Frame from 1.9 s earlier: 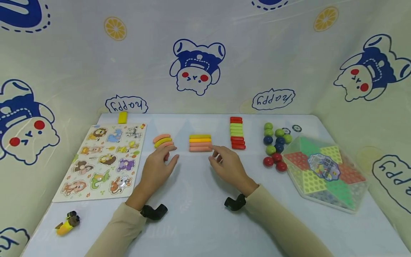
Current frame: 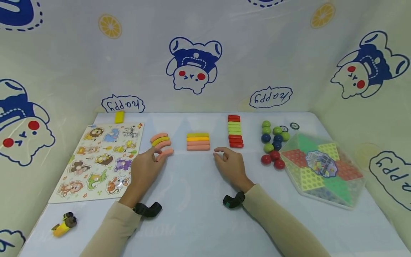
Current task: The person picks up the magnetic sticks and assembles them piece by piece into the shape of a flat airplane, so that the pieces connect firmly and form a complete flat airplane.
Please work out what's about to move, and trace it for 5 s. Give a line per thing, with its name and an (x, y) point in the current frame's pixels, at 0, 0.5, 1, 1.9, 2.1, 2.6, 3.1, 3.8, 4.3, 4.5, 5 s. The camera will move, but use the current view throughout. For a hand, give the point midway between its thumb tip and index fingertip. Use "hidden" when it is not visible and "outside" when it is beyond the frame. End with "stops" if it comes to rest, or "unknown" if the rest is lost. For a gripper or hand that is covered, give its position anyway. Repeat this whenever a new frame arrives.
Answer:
pink curved magnetic stick: (164, 153) (153, 173) (155, 175) (158, 176) (168, 173) (194, 165) (195, 167) (195, 184) (199, 186) (196, 183) (195, 184)
pink curved magnetic stick: (162, 144) (162, 144) (162, 144) (184, 154) (212, 160) (218, 161) (216, 161) (211, 169) (202, 165) (196, 162) (193, 164)
left hand: (161, 154) (153, 175) (153, 177) (157, 178) (168, 175) (194, 165) (198, 166) (198, 171) (201, 166) (195, 163) (197, 162)
right hand: (213, 153) (195, 154) (165, 143) (188, 158) (215, 163) (221, 165) (219, 167) (215, 173) (214, 170) (217, 169) (226, 166)

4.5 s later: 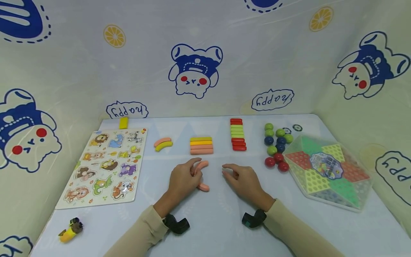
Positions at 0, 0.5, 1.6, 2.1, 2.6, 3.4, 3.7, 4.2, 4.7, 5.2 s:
pink curved magnetic stick: (202, 186) (200, 187) (198, 190) (198, 191) stops
short red magnetic stick: (240, 148) (240, 148) (240, 148) (239, 152) (229, 158) (215, 170) (215, 168) (210, 172) (210, 177) (214, 170)
left hand: (199, 166) (202, 165) (203, 168) stops
right hand: (221, 172) (231, 168) (242, 152) (238, 152) (229, 160) (214, 172) (216, 170) (213, 179) (210, 177) (216, 173)

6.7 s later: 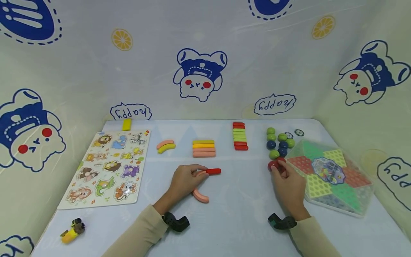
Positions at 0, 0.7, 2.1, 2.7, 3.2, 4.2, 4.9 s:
pink curved magnetic stick: (200, 196) (200, 197) (200, 197) (195, 195) (191, 200) (189, 206) (189, 206)
short red magnetic stick: (214, 171) (214, 172) (214, 171) (211, 170) (207, 174) stops
red magnetic ball: (273, 166) (263, 169) (226, 170) (223, 169) (218, 173) (216, 178) (216, 178)
left hand: (206, 173) (207, 174) (207, 173) (203, 173) (203, 176) (214, 180) (215, 179)
right hand: (274, 165) (262, 169) (224, 170) (224, 172) (222, 176) (228, 159) (242, 151)

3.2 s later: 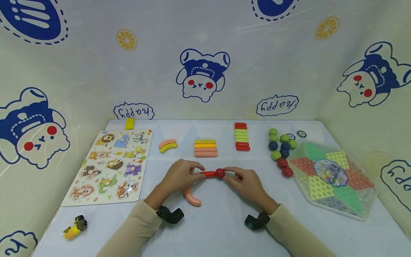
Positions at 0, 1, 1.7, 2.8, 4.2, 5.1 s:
short red magnetic stick: (243, 148) (243, 148) (240, 149) (225, 168) (218, 167) (218, 167)
left hand: (204, 175) (216, 180) stops
right hand: (223, 176) (229, 159) (244, 151) (228, 164) (221, 162) (288, 170)

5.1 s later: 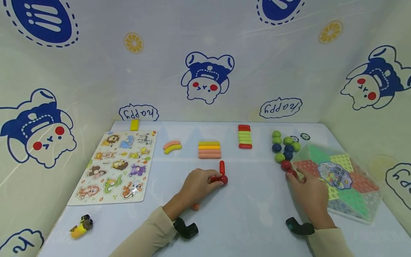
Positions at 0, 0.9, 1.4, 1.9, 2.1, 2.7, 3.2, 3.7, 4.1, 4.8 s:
pink curved magnetic stick: (195, 207) (195, 207) (195, 207) (195, 207) (197, 211) (193, 213) (185, 217) stops
short red magnetic stick: (215, 179) (215, 180) (215, 180) (216, 181) (217, 183) (215, 186) (214, 187) (210, 189) stops
red magnetic ball: (223, 180) (224, 180) (225, 180) (225, 181) (226, 183) (223, 187) (221, 188) stops
short red magnetic stick: (222, 168) (222, 168) (222, 168) (222, 168) (224, 171) (221, 175) (215, 177) stops
red magnetic ball: (291, 174) (251, 173) (227, 153) (224, 158) (222, 160) (219, 163) (217, 164) (214, 165) stops
yellow curved magnetic stick: (172, 148) (172, 148) (172, 148) (172, 148) (172, 148) (172, 148) (172, 148) (172, 148) (171, 148) (198, 141)
left hand: (221, 181) (222, 181) (222, 181) (224, 184) (224, 185) (221, 188) (219, 190) stops
right hand: (292, 172) (251, 173) (227, 153) (223, 158) (221, 160) (219, 164) (217, 162) (191, 144) (178, 148) (204, 142)

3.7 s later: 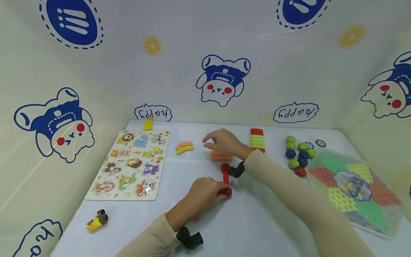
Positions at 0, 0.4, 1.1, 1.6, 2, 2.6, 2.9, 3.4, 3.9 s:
yellow curved magnetic stick: (185, 148) (184, 149) (210, 143) (241, 160) (238, 162) (238, 163) (240, 163) (240, 166) (239, 166)
left hand: (226, 194) (227, 194) (228, 194) (228, 195) (228, 196) (226, 170) (232, 165) (232, 168) (231, 168)
right hand: (203, 146) (190, 149) (216, 144) (247, 163) (244, 165) (244, 166) (244, 165) (250, 167) (294, 167)

